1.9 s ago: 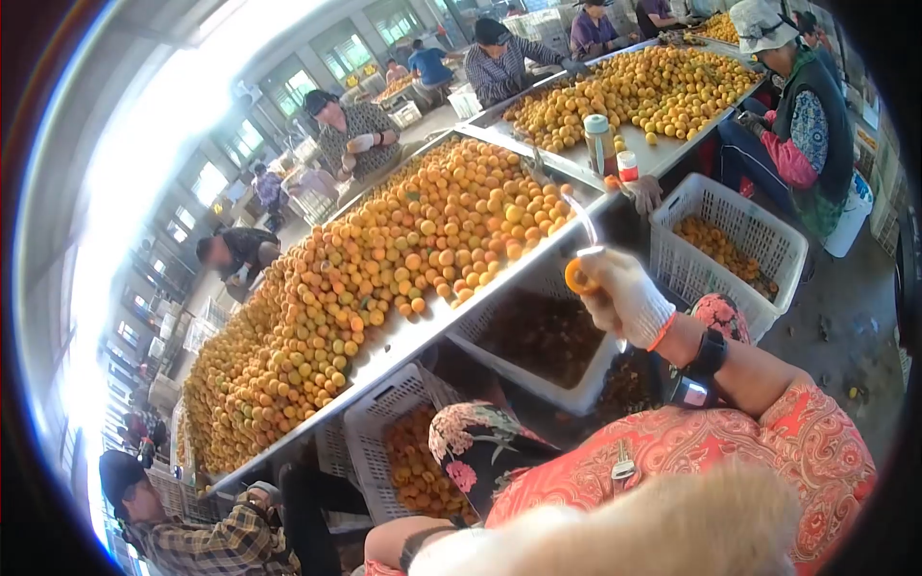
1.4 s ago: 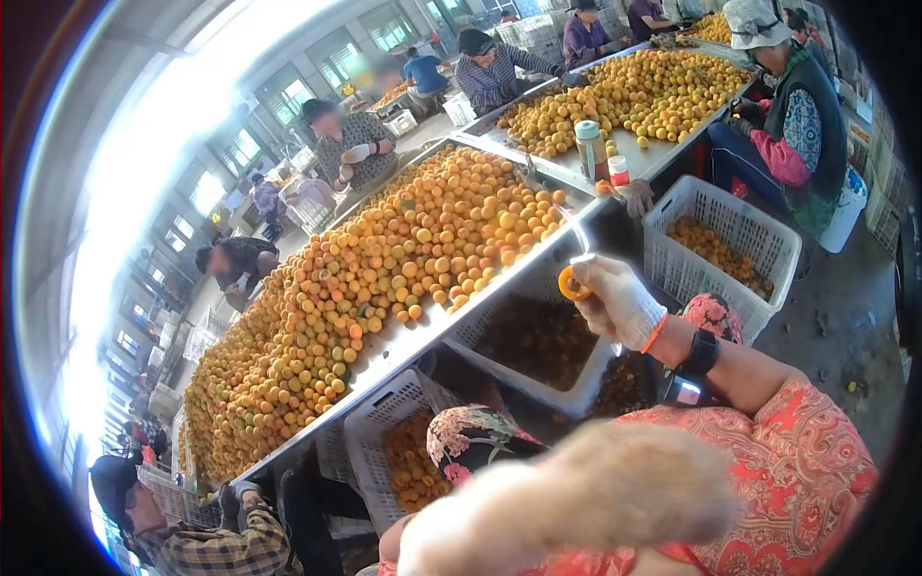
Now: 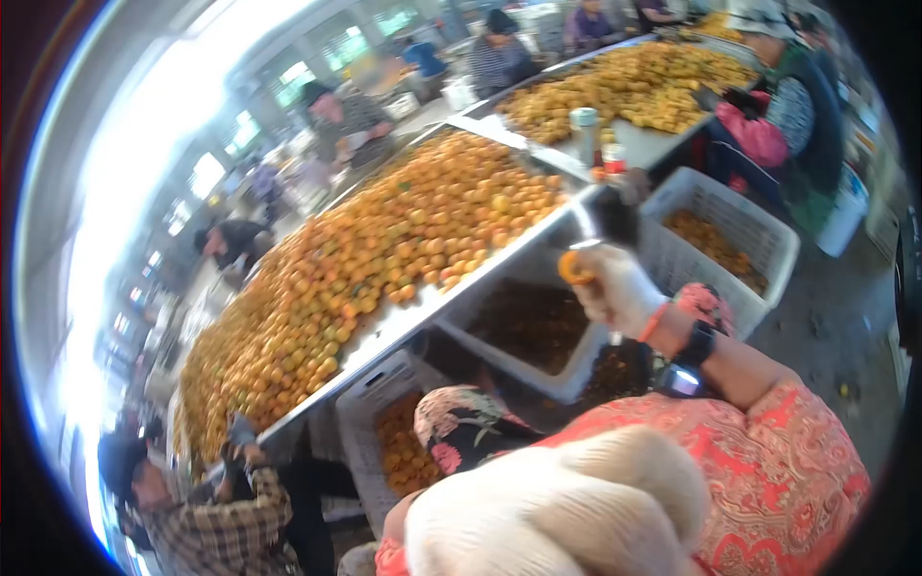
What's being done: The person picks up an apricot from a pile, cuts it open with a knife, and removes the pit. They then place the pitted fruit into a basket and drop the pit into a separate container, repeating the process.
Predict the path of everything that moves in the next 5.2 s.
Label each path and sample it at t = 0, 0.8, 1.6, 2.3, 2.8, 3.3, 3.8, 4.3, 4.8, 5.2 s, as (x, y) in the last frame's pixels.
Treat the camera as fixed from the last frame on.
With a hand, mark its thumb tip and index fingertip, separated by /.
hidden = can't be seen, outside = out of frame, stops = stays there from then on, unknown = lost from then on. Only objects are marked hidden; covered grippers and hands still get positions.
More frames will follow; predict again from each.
red-handled curved knife: (586, 242) (629, 237) (710, 219) (640, 242) (618, 233) (602, 235) (601, 240) (599, 277) (615, 296) (628, 291)
orange apricot half: (573, 268) (611, 263) (617, 269) (622, 274) (554, 305) (534, 310) (542, 309) (541, 312) (535, 312) (534, 307)
right hand: (578, 250)/(576, 267) (617, 245)/(612, 264) (699, 220)/(690, 234) (631, 256)/(636, 267) (602, 248)/(603, 254) (571, 248)/(578, 246) (568, 256)/(581, 261) (560, 299)/(568, 281) (559, 312)/(563, 308) (564, 307)/(565, 307)

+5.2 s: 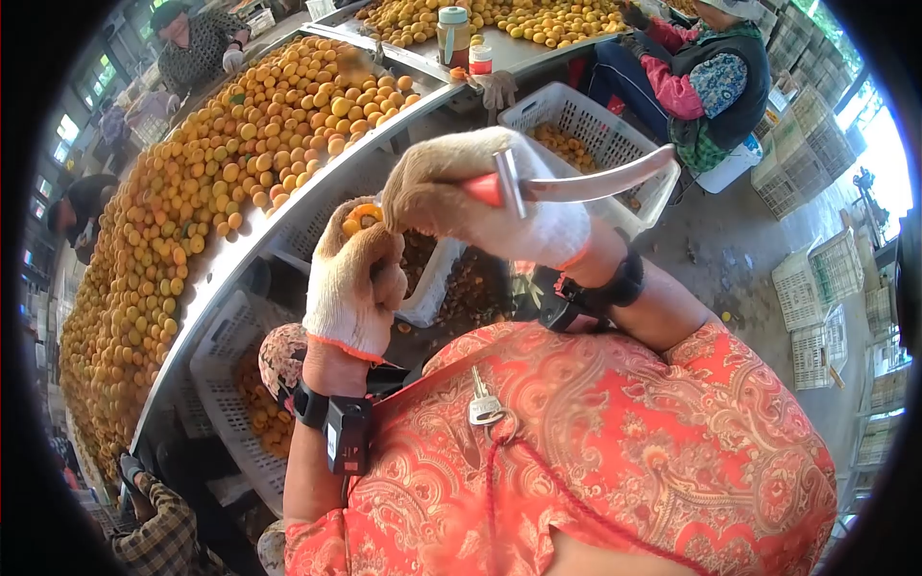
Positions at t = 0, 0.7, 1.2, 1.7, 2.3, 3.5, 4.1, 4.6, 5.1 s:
red-handled curved knife: (501, 187) (464, 209) (506, 145) (507, 135) (469, 174) (477, 165) (463, 156) (461, 156) (472, 164)
orange apricot half: (362, 219) (388, 243) (388, 236) (400, 222) hidden (317, 210) hidden hidden hidden
left hand: (383, 226)/(382, 206) (405, 256)/(404, 221) (413, 261)/(412, 227) (424, 245)/(422, 216) (420, 205)/(425, 199) (307, 192)/(320, 192) (248, 187)/(252, 177) (334, 117)/(332, 101) (349, 123)/(352, 109)
right hand: (398, 212)/(401, 214) (399, 237)/(406, 242) (425, 172)/(433, 216) (434, 142)/(442, 190) (450, 138)/(447, 165) (464, 141)/(463, 160) (439, 164)/(435, 174) (448, 166)/(446, 180) (462, 172)/(460, 191)

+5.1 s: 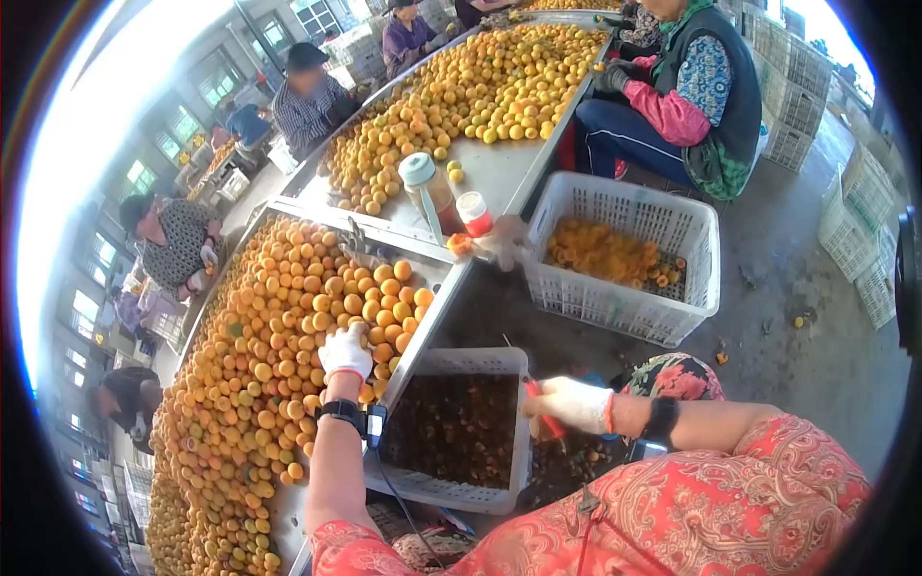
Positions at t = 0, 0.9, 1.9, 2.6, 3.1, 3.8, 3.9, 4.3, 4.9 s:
red-handled curved knife: (530, 387) (491, 567) (491, 561) (486, 530) (475, 509) (498, 549) (504, 575) (542, 547) (505, 525)
yellow apricot: hidden (415, 575) outside (429, 538) (427, 501) (450, 536) (434, 542) hidden hidden
left hand: (366, 348)/(360, 329) outside/(393, 546) outside/(421, 551) (419, 553)/(422, 524) (425, 512)/(431, 488) (417, 546)/(438, 525) (407, 548)/(432, 527) (527, 573)/(533, 534) (478, 545)/(523, 504)
right hand: (524, 406)/(528, 422) outside/(512, 564) outside/(508, 556) (495, 554)/(491, 527) (471, 537)/(475, 509) (504, 569)/(507, 544) outside/(522, 571) outside/(537, 539) (507, 554)/(514, 523)

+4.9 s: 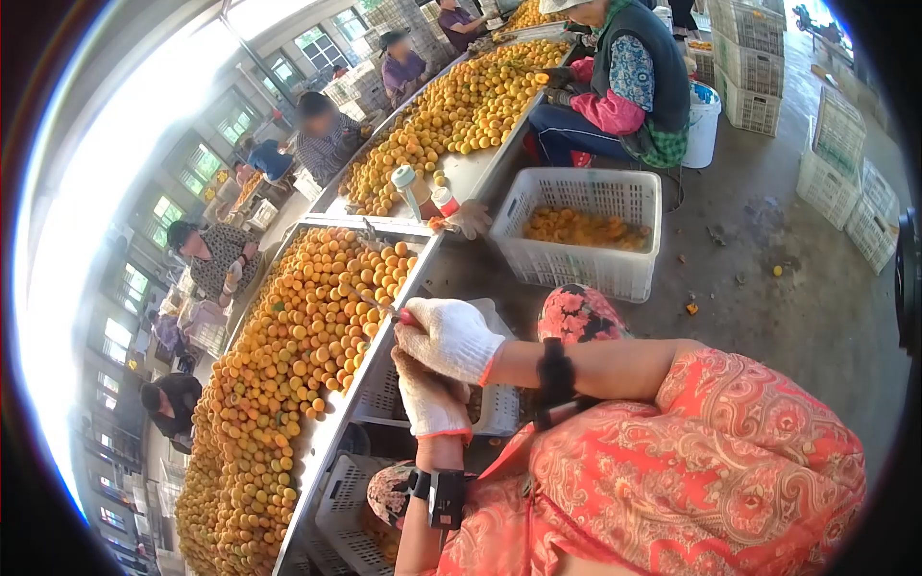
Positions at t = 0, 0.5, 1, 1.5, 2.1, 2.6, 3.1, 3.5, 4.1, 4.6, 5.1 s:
red-handled curved knife: (401, 315) (398, 320) (389, 349) (413, 298) (430, 274) (435, 284) (430, 269) (445, 268) (454, 283) (450, 298) (460, 299)
yellow apricot: hidden hidden hidden (420, 365) (429, 380) (437, 374) (432, 371) (432, 360) (343, 435) hidden hidden
left hand: (390, 336)/(425, 327) (396, 339)/(427, 332) (398, 350)/(440, 334) (395, 352)/(431, 355) (407, 365)/(431, 365) (439, 370)/(441, 363) (439, 365)/(433, 352) (445, 359)/(432, 342) (318, 421)/(346, 415) (281, 460)/(278, 448) (320, 361)/(314, 352)
right hand: (399, 332)/(411, 326) (396, 337)/(410, 330) (400, 359)/(410, 349) (402, 319)/(408, 322) (393, 293)/(407, 309) (398, 303)/(418, 318) (397, 291)/(420, 308) (412, 281)/(425, 296) (432, 299)/(448, 308) (441, 306)/(453, 313) (455, 311)/(465, 312)

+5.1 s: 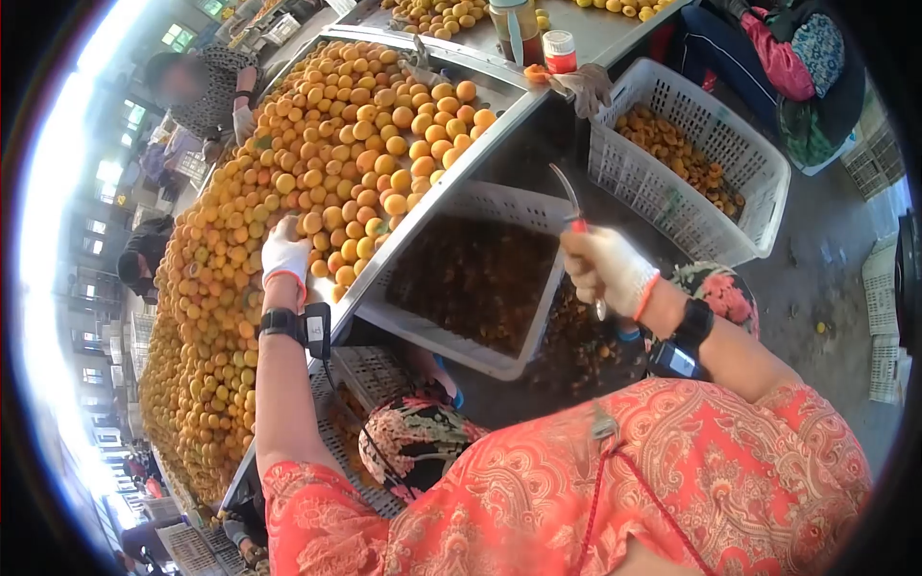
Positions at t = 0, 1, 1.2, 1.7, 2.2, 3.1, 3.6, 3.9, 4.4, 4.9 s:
red-handled curved knife: (578, 226) (519, 310) (555, 330) (516, 471) (531, 443) (515, 418) hidden hidden hidden (578, 496)
orange apricot: (292, 228) (326, 419) (362, 517) (398, 507) (422, 480) (398, 398) hidden hidden hidden (447, 497)
left hand: (308, 239)/(300, 223) (338, 454)/(317, 377) (369, 547)/(360, 484) (415, 562)/(372, 436) (443, 512)/(400, 415) (433, 419)/(414, 363) (526, 291)/(556, 261) (640, 280)/(661, 248) (801, 263)/(802, 231) (433, 548)/(414, 450)
right hand: (563, 241)/(580, 251) (515, 326)/(516, 339) (535, 362)/(536, 362) (515, 507)/(541, 467) (531, 479)/(544, 443) (525, 453)/(516, 408) outside outside (824, 528)/(844, 473) (579, 540)/(566, 482)

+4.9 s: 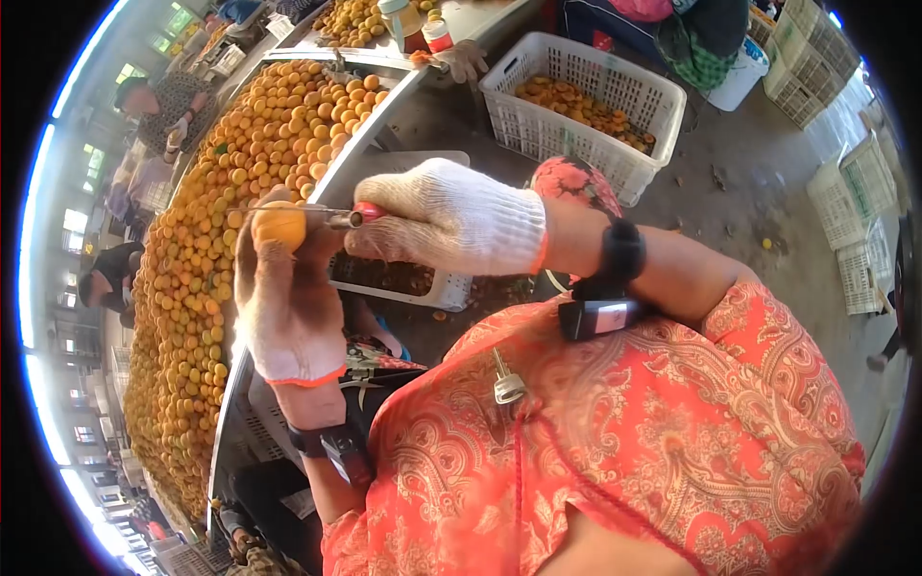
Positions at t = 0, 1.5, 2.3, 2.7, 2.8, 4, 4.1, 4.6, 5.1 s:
red-handled curved knife: (354, 216) (356, 211) (349, 214) (338, 224) (342, 228) (328, 168) (329, 170) (322, 203) (325, 221)
orange apricot: (279, 226) (294, 196) (301, 202) (299, 211) (304, 210) hidden hidden hidden hidden
left hand: (259, 245)/(269, 202) (276, 208)/(287, 173) (267, 215)/(315, 191) (288, 232)/(293, 199) (290, 230)/(303, 201) (334, 208)/(336, 181) (331, 205)/(335, 178) (313, 216)/(350, 214) (326, 213)/(344, 220)
right hand: (356, 250)/(364, 232) (359, 230)/(370, 215) (343, 236)/(364, 222) (338, 246)/(346, 235) (342, 251)/(353, 240) (314, 188)/(331, 193) (318, 189)/(339, 199) (327, 227)/(347, 197) (338, 240)/(320, 217)

